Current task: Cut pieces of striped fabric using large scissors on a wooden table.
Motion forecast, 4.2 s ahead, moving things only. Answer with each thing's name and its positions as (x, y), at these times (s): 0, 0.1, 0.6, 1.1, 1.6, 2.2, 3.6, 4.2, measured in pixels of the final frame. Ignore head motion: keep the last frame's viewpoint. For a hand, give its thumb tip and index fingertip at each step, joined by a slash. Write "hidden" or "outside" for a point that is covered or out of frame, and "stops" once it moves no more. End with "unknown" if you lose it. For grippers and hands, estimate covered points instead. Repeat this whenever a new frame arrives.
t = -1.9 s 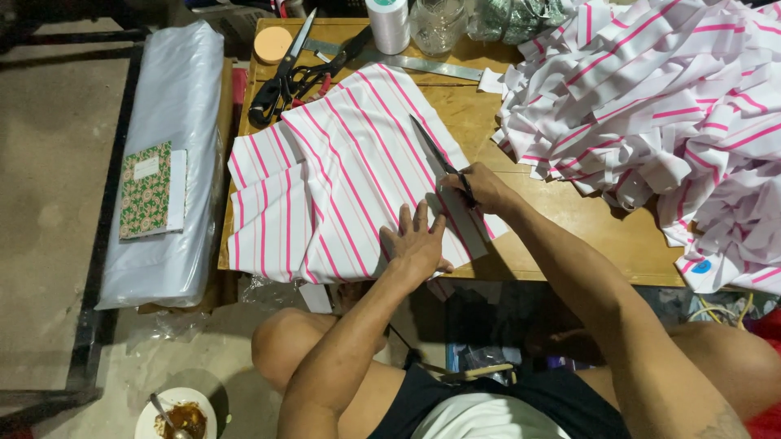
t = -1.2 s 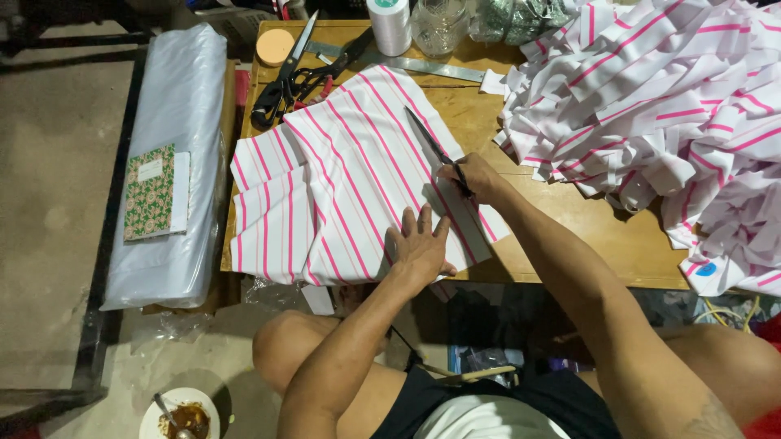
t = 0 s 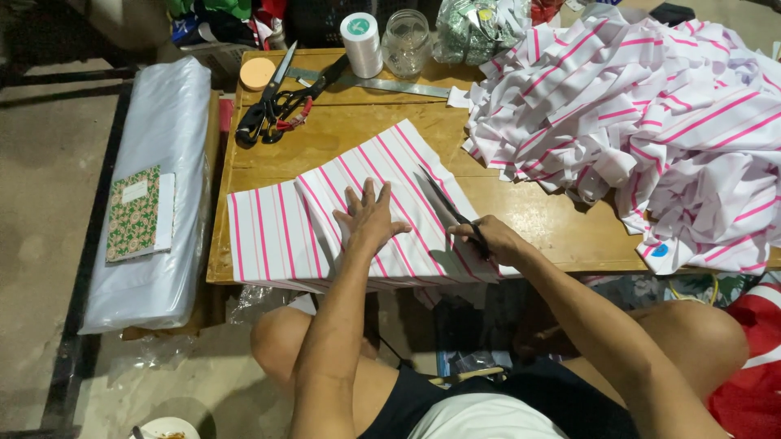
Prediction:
large black-handled scissors: (459, 217) (456, 215) (452, 212) (445, 205) (438, 198) (432, 187) (423, 173) (421, 169)
right hand: (448, 230)/(465, 243) (445, 226)/(462, 238) (440, 226)/(458, 238) (442, 220)/(454, 231) (433, 212)/(447, 224) (424, 197)/(439, 210) (412, 183)/(429, 191) (411, 177)/(429, 189)

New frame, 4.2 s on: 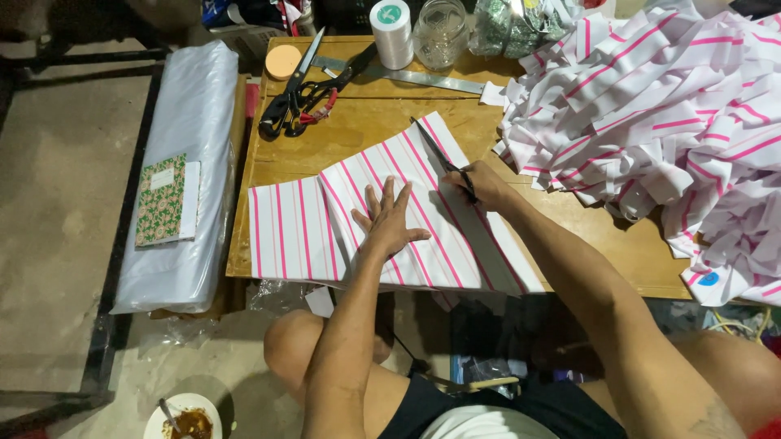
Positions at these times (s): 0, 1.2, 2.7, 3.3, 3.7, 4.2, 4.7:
large black-handled scissors: (450, 167) (521, 211) (510, 220) (510, 220) (510, 220) (510, 220) (507, 208)
pink-striped white fabric panel: (378, 215) (368, 219) (341, 186) (352, 197) stops
pink-striped fabric strip: (494, 226) (494, 226) (483, 199) (492, 232) (698, 25) hidden hidden
left hand: (429, 237)/(408, 186) (404, 176)/(382, 137) (426, 259)/(422, 218) (434, 266)/(437, 229) (440, 283)/(448, 239) (439, 280)/(448, 241) (445, 284)/(453, 245)
right hand: (439, 174)/(457, 187) (532, 254)/(541, 244) (505, 184)/(499, 167) (501, 219)/(491, 204) (632, 120)/(689, 56) (539, 199)/(544, 193) (517, 244)/(521, 229)

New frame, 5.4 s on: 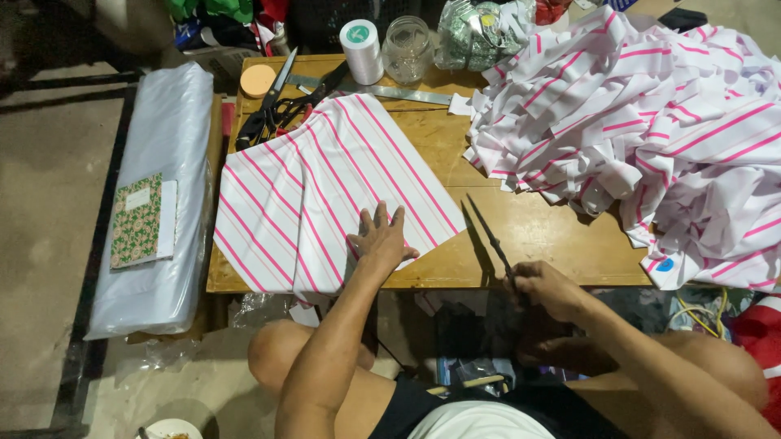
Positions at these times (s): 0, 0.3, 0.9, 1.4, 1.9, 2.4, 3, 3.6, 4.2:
large black-handled scissors: (498, 249) (503, 299) (487, 280) (481, 280) (478, 282) (469, 276) (462, 266) (454, 255) (446, 245)
right hand: (504, 280)/(505, 285) (499, 325)/(521, 335) (477, 303)/(493, 317) (468, 297)/(487, 310) (471, 305)/(492, 316) (464, 292)/(479, 304) (459, 282)/(471, 293) (449, 268)/(465, 283) (445, 257)/(458, 268)

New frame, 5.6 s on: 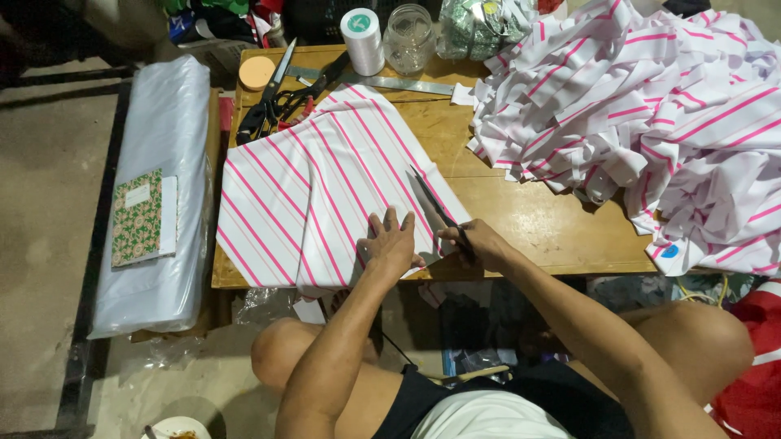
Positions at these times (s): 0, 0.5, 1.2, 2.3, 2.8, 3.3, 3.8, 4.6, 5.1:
large black-handled scissors: (447, 219) (442, 214) (437, 204) (427, 191) (425, 184) (419, 176) (414, 167) (415, 168) (454, 209)
pink-striped white fabric panel: (332, 193) (332, 193) (332, 193) (332, 193) (332, 193) (332, 193) (332, 193) (332, 193) (350, 212)
right hand: (437, 233)/(451, 245) (431, 229)/(447, 242) (424, 213)/(439, 226) (419, 202)/(436, 215) (417, 194)/(429, 206) (409, 186)/(426, 198) (404, 176)/(418, 185) (404, 179)/(421, 190) (444, 221)/(460, 234)

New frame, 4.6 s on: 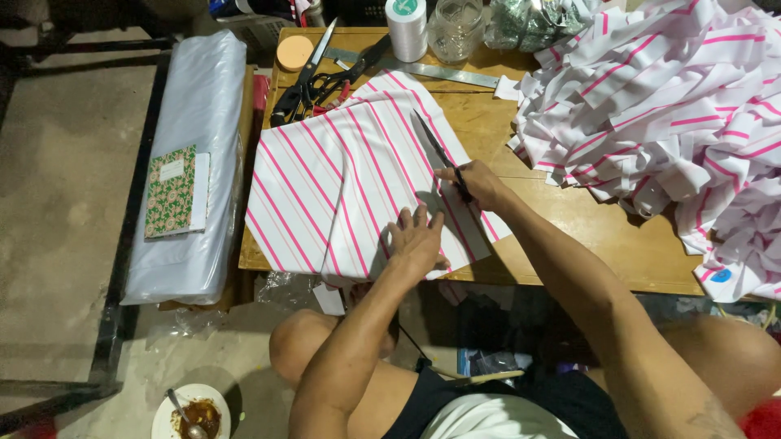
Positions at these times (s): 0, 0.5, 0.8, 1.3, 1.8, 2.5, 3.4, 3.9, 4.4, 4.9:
large black-handled scissors: (448, 163) (488, 214) (502, 241) (489, 227) (505, 251) (480, 218) (474, 214) (467, 203) (461, 193) (456, 184)
pink-striped white fabric panel: (361, 183) (378, 205) (386, 224) stops
left hand: (447, 267)/(440, 215) (446, 255)/(436, 215) (434, 247)/(416, 198) (435, 253)/(418, 204) (433, 254)/(418, 206) stops
right hand: (436, 174)/(452, 187) (473, 222)/(488, 236) (482, 243)/(498, 259) (469, 226)/(484, 244) (489, 258)/(505, 277) (464, 220)/(479, 237) (461, 221)/(472, 234) (458, 209)/(470, 222) (449, 199)/(463, 213) (449, 193)/(461, 205)

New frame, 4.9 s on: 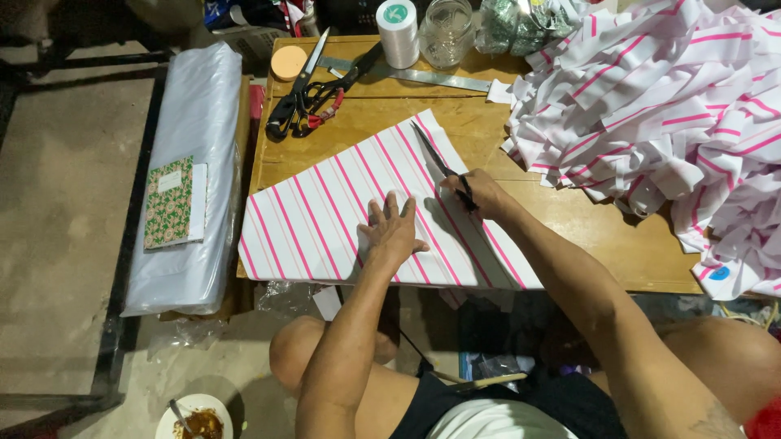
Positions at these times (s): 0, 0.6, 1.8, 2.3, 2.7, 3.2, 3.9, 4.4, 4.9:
large black-handled scissors: (448, 172) (446, 164) (470, 151) (536, 189) (526, 198) (543, 198) stops
pink-striped fabric strip: hidden (494, 216) (494, 216) (494, 216) (494, 216) (488, 211) (488, 199) (489, 205) hidden
right hand: (443, 183)/(455, 195) (436, 175)/(450, 186) (450, 162)/(463, 176) (535, 223)/(550, 212) (521, 234)/(532, 223) (494, 232)/(486, 229) (496, 215)/(484, 196) (488, 215)/(493, 210) (626, 113)/(648, 73)

